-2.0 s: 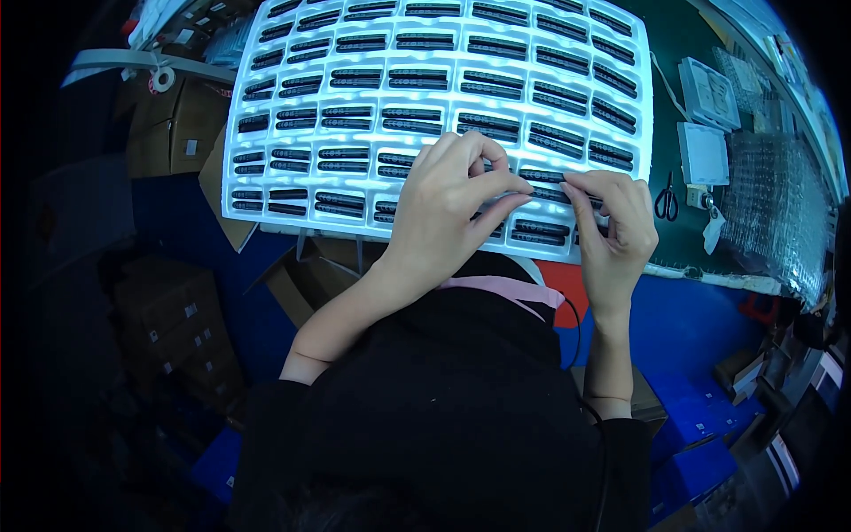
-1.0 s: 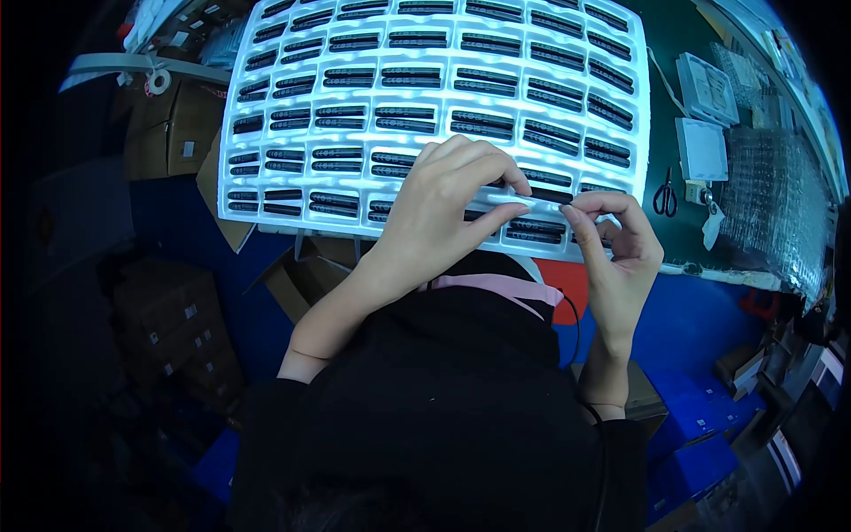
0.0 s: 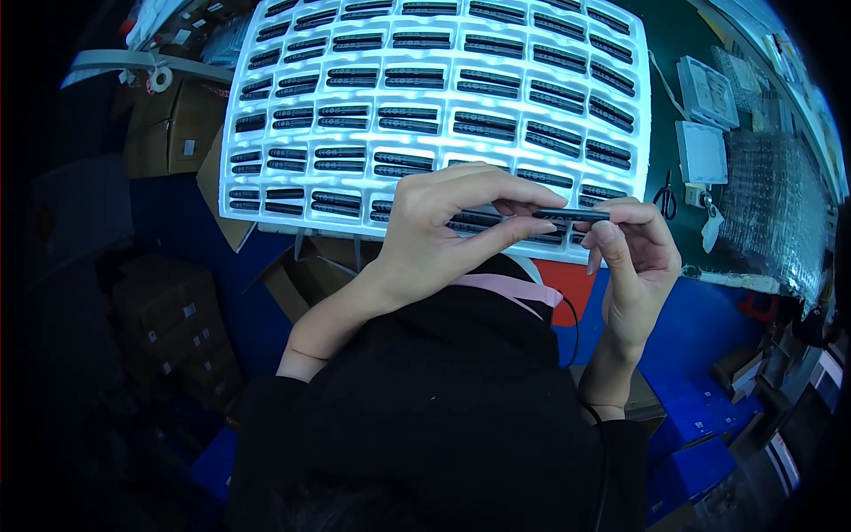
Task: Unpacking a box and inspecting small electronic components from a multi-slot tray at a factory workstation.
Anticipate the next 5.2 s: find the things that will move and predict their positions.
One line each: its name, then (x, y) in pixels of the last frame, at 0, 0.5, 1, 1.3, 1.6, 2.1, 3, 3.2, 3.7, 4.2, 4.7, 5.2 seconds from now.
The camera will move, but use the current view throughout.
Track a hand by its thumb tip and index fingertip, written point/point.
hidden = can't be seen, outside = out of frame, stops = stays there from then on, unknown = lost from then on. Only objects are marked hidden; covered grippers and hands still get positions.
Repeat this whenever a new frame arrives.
slim black printed component: (570, 214) (571, 217) (571, 221) (566, 194) (544, 191) stops
slim black printed component: (537, 226) (537, 226) (537, 226) (537, 226) (537, 226) (543, 227) (557, 240) (564, 241) (568, 240) (571, 241) (549, 226) (542, 221)
left hand: (536, 237)/(557, 205) (530, 231)/(551, 200) (532, 235)/(549, 202) (523, 206)/(532, 177) (512, 214)/(515, 198) (512, 235)/(516, 221) (527, 257)/(545, 220) (531, 255)/(548, 199) (533, 257)/(548, 199) (534, 262)/(545, 220) (516, 237)/(525, 221) (513, 237)/(519, 226)
right hand: (593, 228)/(602, 209) (594, 234)/(604, 206) (595, 236)/(602, 209) (590, 210)/(597, 194) (570, 205)/(571, 189) (565, 244)/(566, 226) (577, 250)/(593, 227) (585, 253)/(602, 231) (587, 256)/(601, 236) (590, 256)/(602, 231) (574, 239)/(578, 220) (557, 257)/(559, 242)

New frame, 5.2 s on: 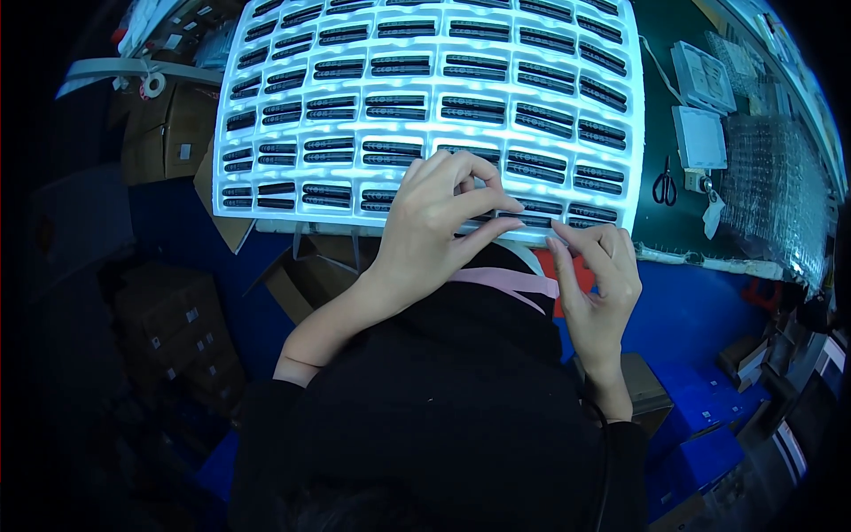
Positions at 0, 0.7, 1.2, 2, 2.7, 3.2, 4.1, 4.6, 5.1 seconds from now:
slim black printed component: (527, 221) (533, 227) (554, 235) (551, 232) (517, 221) stops
slim black printed component: (472, 150) (472, 150) (472, 150) (472, 150) (472, 150) (464, 151) (469, 149) (473, 154) (496, 174)
left hand: (509, 223)/(514, 212) (509, 237)/(514, 219) (529, 252)/(544, 205) (512, 245)/(519, 216) (452, 156)/(455, 144) (445, 156)/(450, 145) (442, 157)/(449, 146) (458, 168)/(460, 147) (472, 196)/(471, 162)
right hand: (555, 243)/(556, 227) (549, 244)/(563, 220) (579, 247)/(594, 221) (576, 247)/(587, 222) (540, 215)/(538, 193) (503, 172)/(499, 155) (513, 163)/(507, 151) (512, 164)/(510, 152) (537, 184)/(533, 160)

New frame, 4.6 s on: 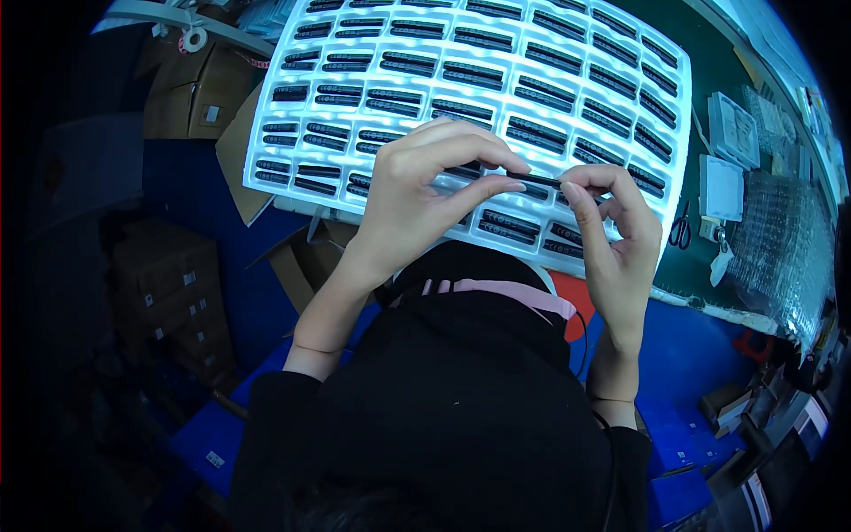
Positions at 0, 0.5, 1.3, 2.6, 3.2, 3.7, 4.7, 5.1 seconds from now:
slim black printed component: (536, 180) (560, 206) (526, 172) stops
slim black printed component: (531, 193) (531, 193) (531, 193) (525, 190) (558, 206) (582, 208) (584, 204) (519, 185)
left hand: (516, 188)/(524, 170) (529, 219)/(537, 189) (498, 169)/(503, 155) (500, 194)/(503, 180) (529, 232)/(536, 162) (559, 215)/(564, 154) (546, 219)/(558, 182) (490, 187)/(503, 172)
right hand: (565, 194)/(565, 182) (591, 220)/(591, 196) (587, 190)/(589, 173) (544, 203)/(551, 193) (595, 210)/(600, 194) (600, 225)/(611, 209) (611, 221)/(613, 200) (569, 206)/(572, 193)

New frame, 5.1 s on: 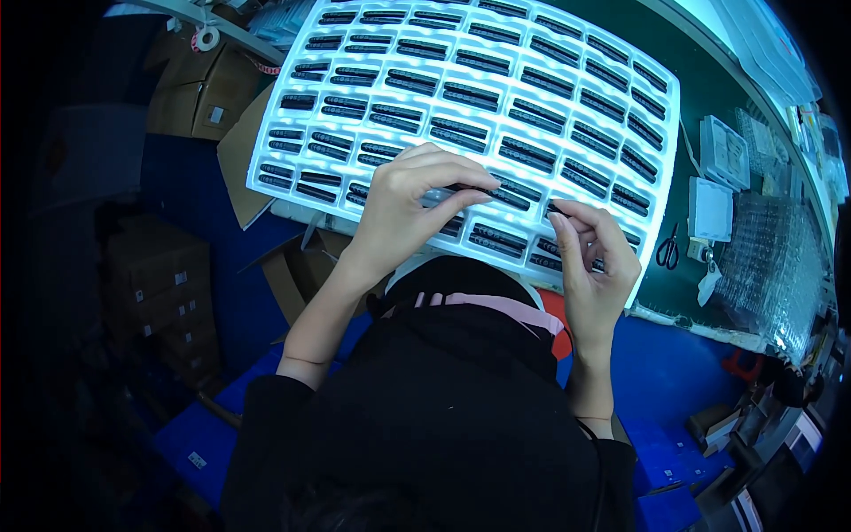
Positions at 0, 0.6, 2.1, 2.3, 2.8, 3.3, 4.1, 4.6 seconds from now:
slim black printed component: (500, 237) (495, 238) (566, 246) (565, 243) (571, 238) (524, 237) (500, 231) (500, 231)
left hand: (482, 202)/(495, 188) (484, 234)/(493, 224) (526, 247)/(538, 225) (524, 248)/(535, 226) (542, 245)/(555, 216) (494, 233)/(510, 211) (465, 250)/(480, 241) (467, 254)/(483, 240)
right hand: (556, 222)/(559, 210) (526, 261)/(525, 249) (592, 262)/(609, 242) (590, 261)/(605, 240) (587, 261)/(604, 244) (543, 252)/(549, 231) (516, 271)/(526, 257) (521, 268)/(535, 264)

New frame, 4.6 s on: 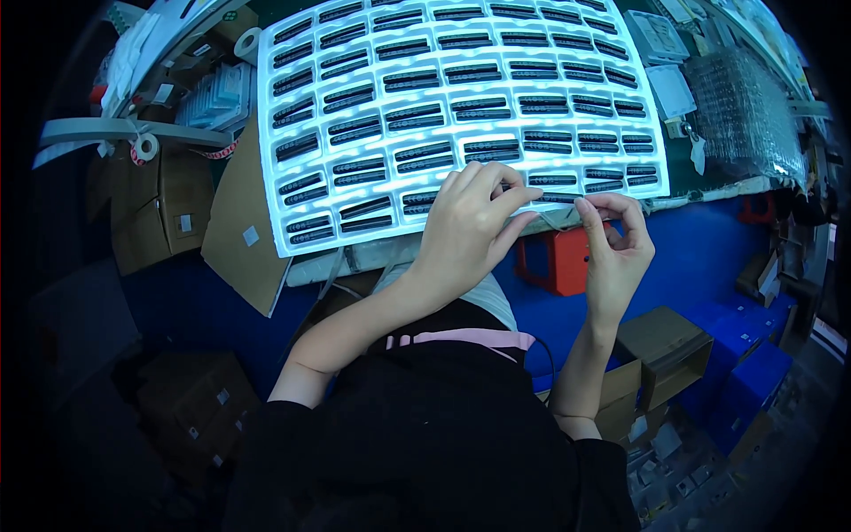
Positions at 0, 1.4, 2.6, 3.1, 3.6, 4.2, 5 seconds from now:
slim black printed component: (558, 198) (574, 197) (578, 194) (552, 192) hidden hidden hidden
slim black printed component: (491, 146) (491, 146) (491, 146) (491, 146) (492, 146) (498, 148) (535, 168)
left hand: (530, 216)/(538, 196) (537, 214)/(543, 185) (468, 169)/(476, 148) (463, 168)/(468, 150) (467, 159)/(463, 152) (483, 169)/(482, 147) (505, 192)/(510, 159)
right hand: (580, 205)/(589, 196) (593, 207)/(601, 186) (602, 205)/(606, 189) (579, 196)/(578, 181) (523, 156)/(518, 138) (523, 155)/(527, 133) (560, 180)/(567, 152)

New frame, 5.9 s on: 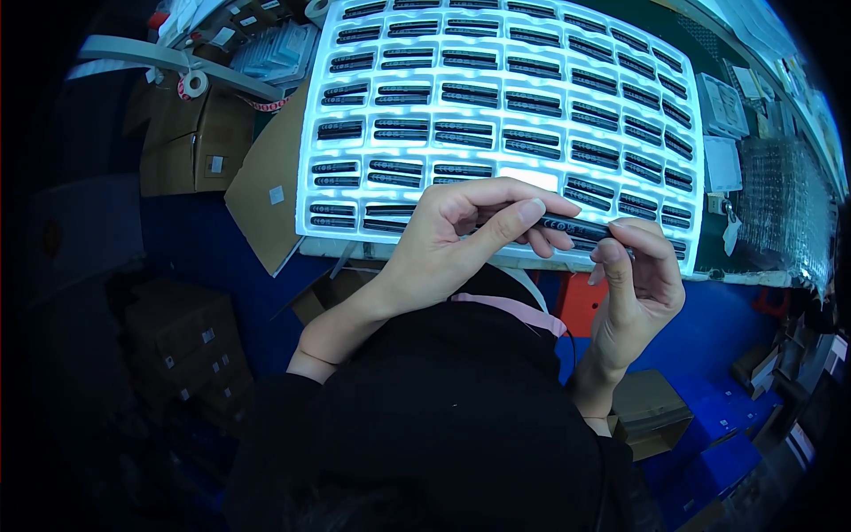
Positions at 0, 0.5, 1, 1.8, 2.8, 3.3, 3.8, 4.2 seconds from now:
slim black printed component: (574, 226) (569, 222) (537, 168) (529, 178) stops
slim black printed component: (530, 194) (530, 194) (530, 194) (526, 194) (549, 207) (558, 219) stops
left hand: (541, 214)/(572, 206) (535, 209)/(563, 207) (512, 185)/(515, 166) (511, 202)/(510, 188) (521, 224)/(529, 199) (528, 242)/(536, 209) stops
right hand: (598, 244)/(613, 226) (594, 237)/(608, 215) (570, 187)/(575, 171) (550, 214)/(556, 195) (574, 220)/(589, 201) (586, 237)/(598, 215) stops

